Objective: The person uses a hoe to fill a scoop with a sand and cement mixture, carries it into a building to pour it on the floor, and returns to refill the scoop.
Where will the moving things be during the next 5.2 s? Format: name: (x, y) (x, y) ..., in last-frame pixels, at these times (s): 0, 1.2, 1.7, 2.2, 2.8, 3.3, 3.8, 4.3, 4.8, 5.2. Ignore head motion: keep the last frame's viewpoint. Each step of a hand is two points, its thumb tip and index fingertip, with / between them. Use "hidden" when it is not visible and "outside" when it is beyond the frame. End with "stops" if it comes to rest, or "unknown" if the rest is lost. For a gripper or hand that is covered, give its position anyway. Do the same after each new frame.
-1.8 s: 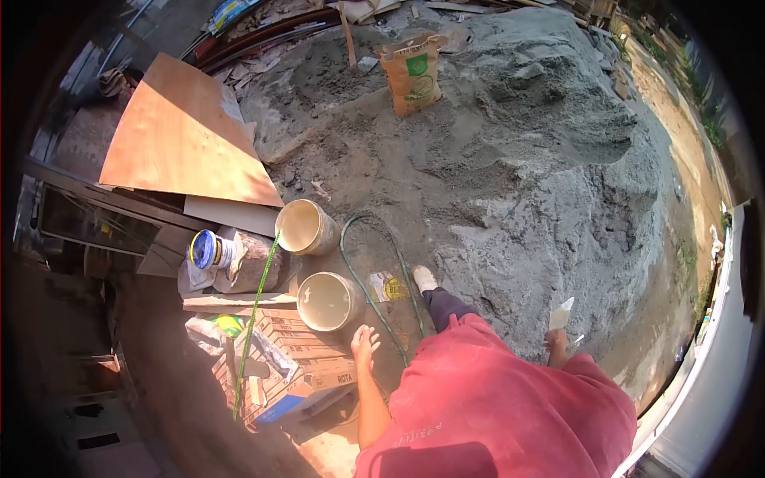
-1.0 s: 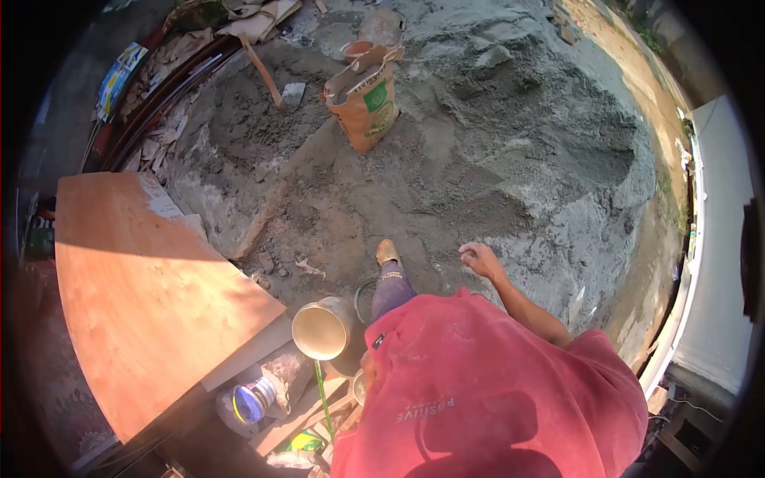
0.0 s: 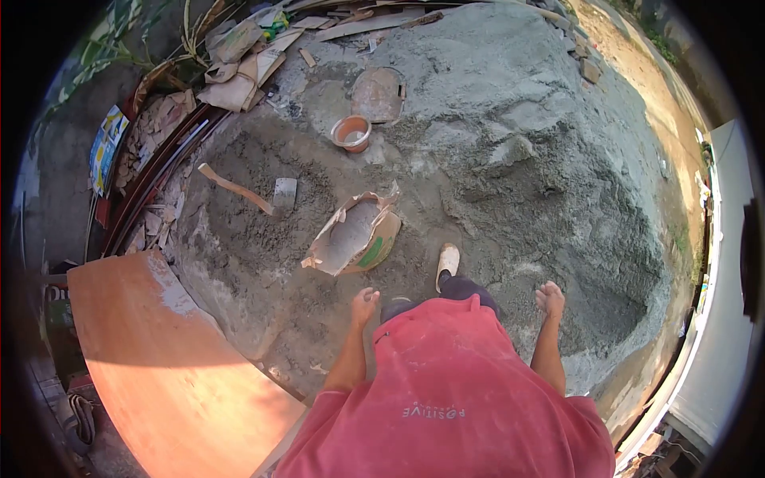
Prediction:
shallow cement-stained scoop: (378, 94) (378, 94) (375, 80) (372, 63) (372, 26) (443, 80) (499, 209) (488, 318) (463, 441) (401, 455)
left hand: (377, 290)/(369, 286) (411, 92)/(404, 92) unknown
right hand: (546, 287)/(544, 284) (479, 245)/(482, 249) unknown

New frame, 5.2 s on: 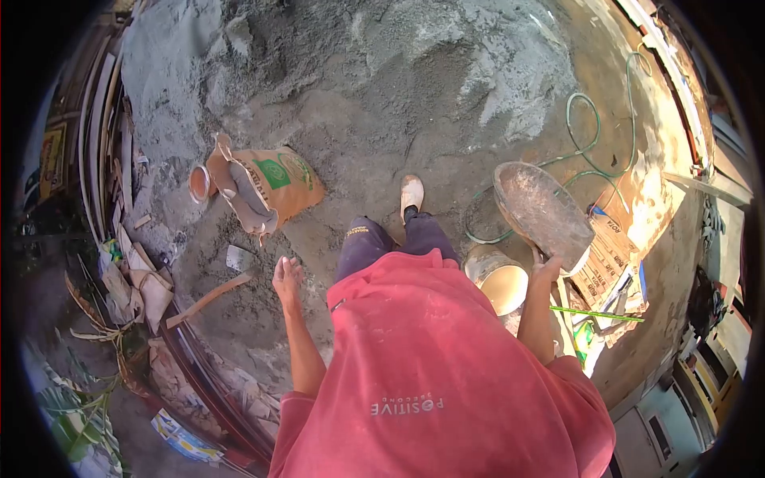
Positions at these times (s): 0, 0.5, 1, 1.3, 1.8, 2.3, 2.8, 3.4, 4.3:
shallow cement-stained scoop: (543, 215) (495, 213) (470, 186) (476, 200) stops
wooden-handled hoe: (215, 294) (215, 294) (215, 294) (215, 294) (215, 294) (215, 294) (215, 294) (215, 294) (248, 310)
left hand: (287, 256)/(285, 255) (305, 317)/(303, 314) (338, 334)/(334, 331) (348, 329)/(343, 325) (357, 323)/(350, 320) (351, 326)/(353, 324) (342, 333)/(346, 334) (310, 335)/(310, 336) (233, 348)/(231, 345)
right hand: (552, 246)/(549, 246) (524, 248)/(525, 247) (522, 199)/(523, 200) (486, 212)/(487, 217) (479, 212)/(479, 208) (474, 214)/(472, 212) (453, 220)/(453, 218) (457, 211)/(455, 211) (261, 262)/(266, 252)

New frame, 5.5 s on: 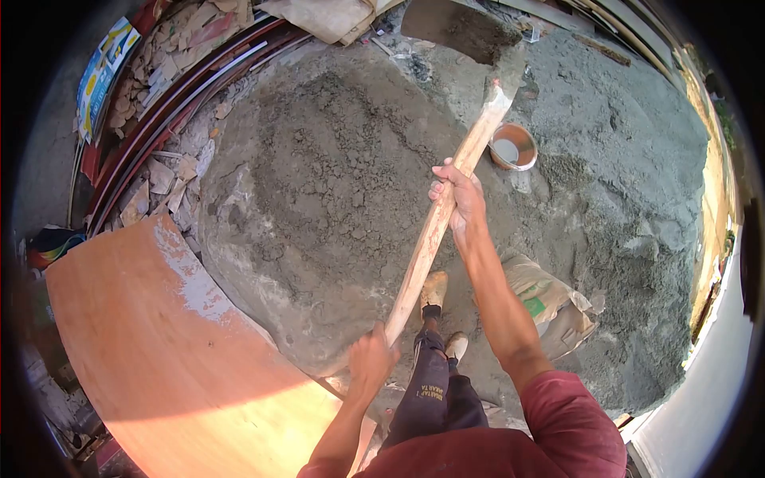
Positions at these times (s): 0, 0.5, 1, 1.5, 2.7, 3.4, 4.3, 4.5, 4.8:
wooden-handled hoe: (445, 203) (450, 211) (452, 221) (446, 226) (466, 399) (441, 458) (493, 386) (477, 383) (465, 386)
left hand: (396, 337)/(381, 333) (428, 282)/(418, 277) (406, 314)/(400, 307) (421, 309)/(415, 302) (362, 450)/(354, 454) outside (472, 426)/(473, 418) (455, 425)/(453, 417) (449, 434)/(445, 426)
right hand: (440, 168)/(449, 161) (438, 211)/(441, 210) (440, 243)/(447, 238) (437, 240)/(440, 240) (483, 456)/(478, 454) (472, 467)/(467, 470) (510, 385)/(508, 387) (493, 383)/(491, 384) (480, 385)/(478, 385)

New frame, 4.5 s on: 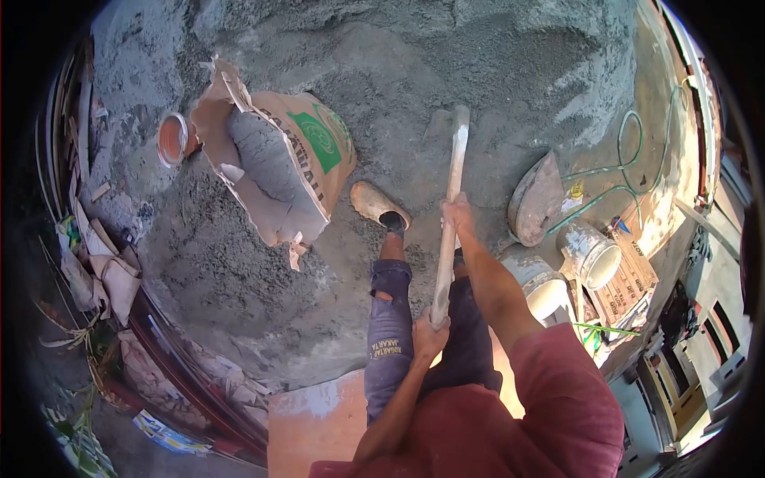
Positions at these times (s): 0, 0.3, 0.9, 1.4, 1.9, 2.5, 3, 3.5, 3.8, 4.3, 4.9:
wooden-handled hoe: (452, 209) (446, 234) (553, 268) (604, 329) (561, 296) (534, 310) (430, 207) (453, 243) (510, 266) (595, 336) (573, 288)
left hand: (449, 315)/(440, 307) (454, 333)/(443, 326) (591, 336)/(586, 330) (598, 418)/(596, 395) (482, 348)/(484, 333) (479, 398)/(476, 389) (478, 293)/(469, 291) (485, 322)/(470, 317) (531, 343)/(516, 327) (580, 439)/(591, 416) (470, 346)/(475, 335)
right hand: (445, 197)/(453, 197) (440, 220)/(444, 218) (516, 213)/(520, 211) (600, 255)/(603, 255) (575, 262)/(576, 262) (539, 248)/(543, 250) (418, 198)/(425, 187) (438, 222)/(441, 219) (482, 215)/(486, 209) (588, 252)/(588, 255) (584, 261)/(580, 260)

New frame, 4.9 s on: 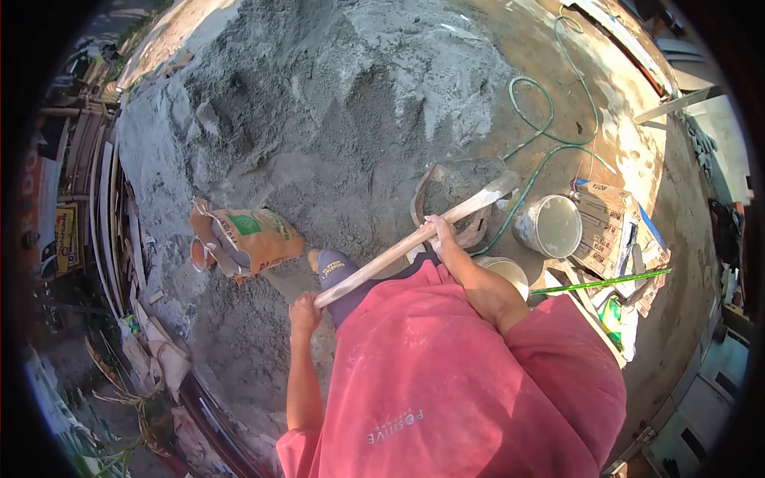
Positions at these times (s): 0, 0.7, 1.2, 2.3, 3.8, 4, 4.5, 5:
wooden-handled hoe: (418, 237) (455, 255) (470, 254) (450, 246) (416, 141) (407, 141) (389, 182) (425, 107)
left hand: (318, 303)/(319, 294) (353, 307)/(355, 295) (375, 279)/(374, 267) (376, 274)/(379, 258) (371, 155)/(367, 152) (363, 160)/(358, 156) (318, 235)/(313, 232) (379, 184)/(375, 183)
right hand: (428, 212)/(431, 215) (472, 226)/(473, 228) (481, 232)/(480, 234) (468, 222)/(469, 226) (431, 139)/(431, 142) (418, 138)/(419, 141) (379, 183)/(382, 187) (418, 100)/(423, 103)

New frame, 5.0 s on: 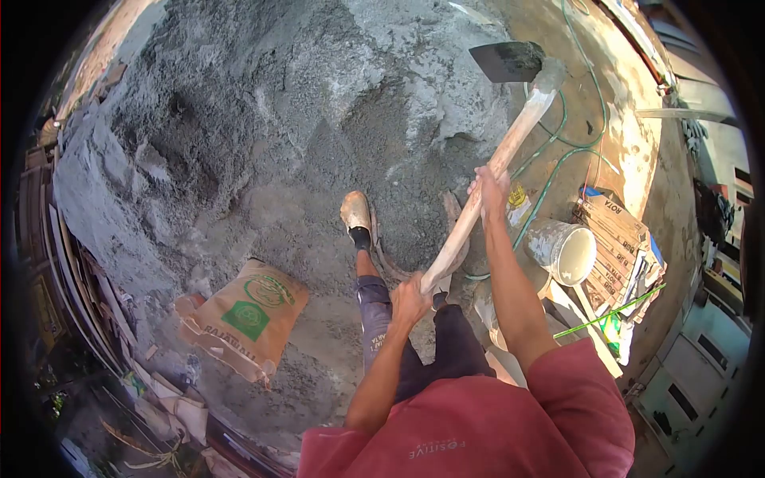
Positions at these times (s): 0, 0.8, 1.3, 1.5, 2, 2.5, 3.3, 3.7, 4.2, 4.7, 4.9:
wooden-handled hoe: (488, 179) (431, 238) (428, 296) (448, 279) (469, 179) (435, 251) (435, 273) (440, 232) (420, 257) (427, 280) (426, 298)
left hand: (429, 287)/(422, 282) (426, 323)/(417, 325) (366, 384)/(359, 382) (368, 363)/(363, 358) (445, 260)/(435, 258) (411, 333)/(402, 331) (416, 377)/(403, 377) (409, 332)/(401, 331) (409, 356)/(399, 353) (407, 379)/(397, 375) (385, 395)/(376, 392)
right hand: (477, 168)/(482, 169) (425, 228)/(428, 230) (414, 300)/(419, 300) (436, 276)/(441, 276) (466, 166)/(469, 170) (431, 237)/(432, 239) (424, 277)/(429, 277) (432, 222)/(436, 223) (413, 252)/(416, 254) (416, 276)/(422, 275) (415, 298)/(423, 293)

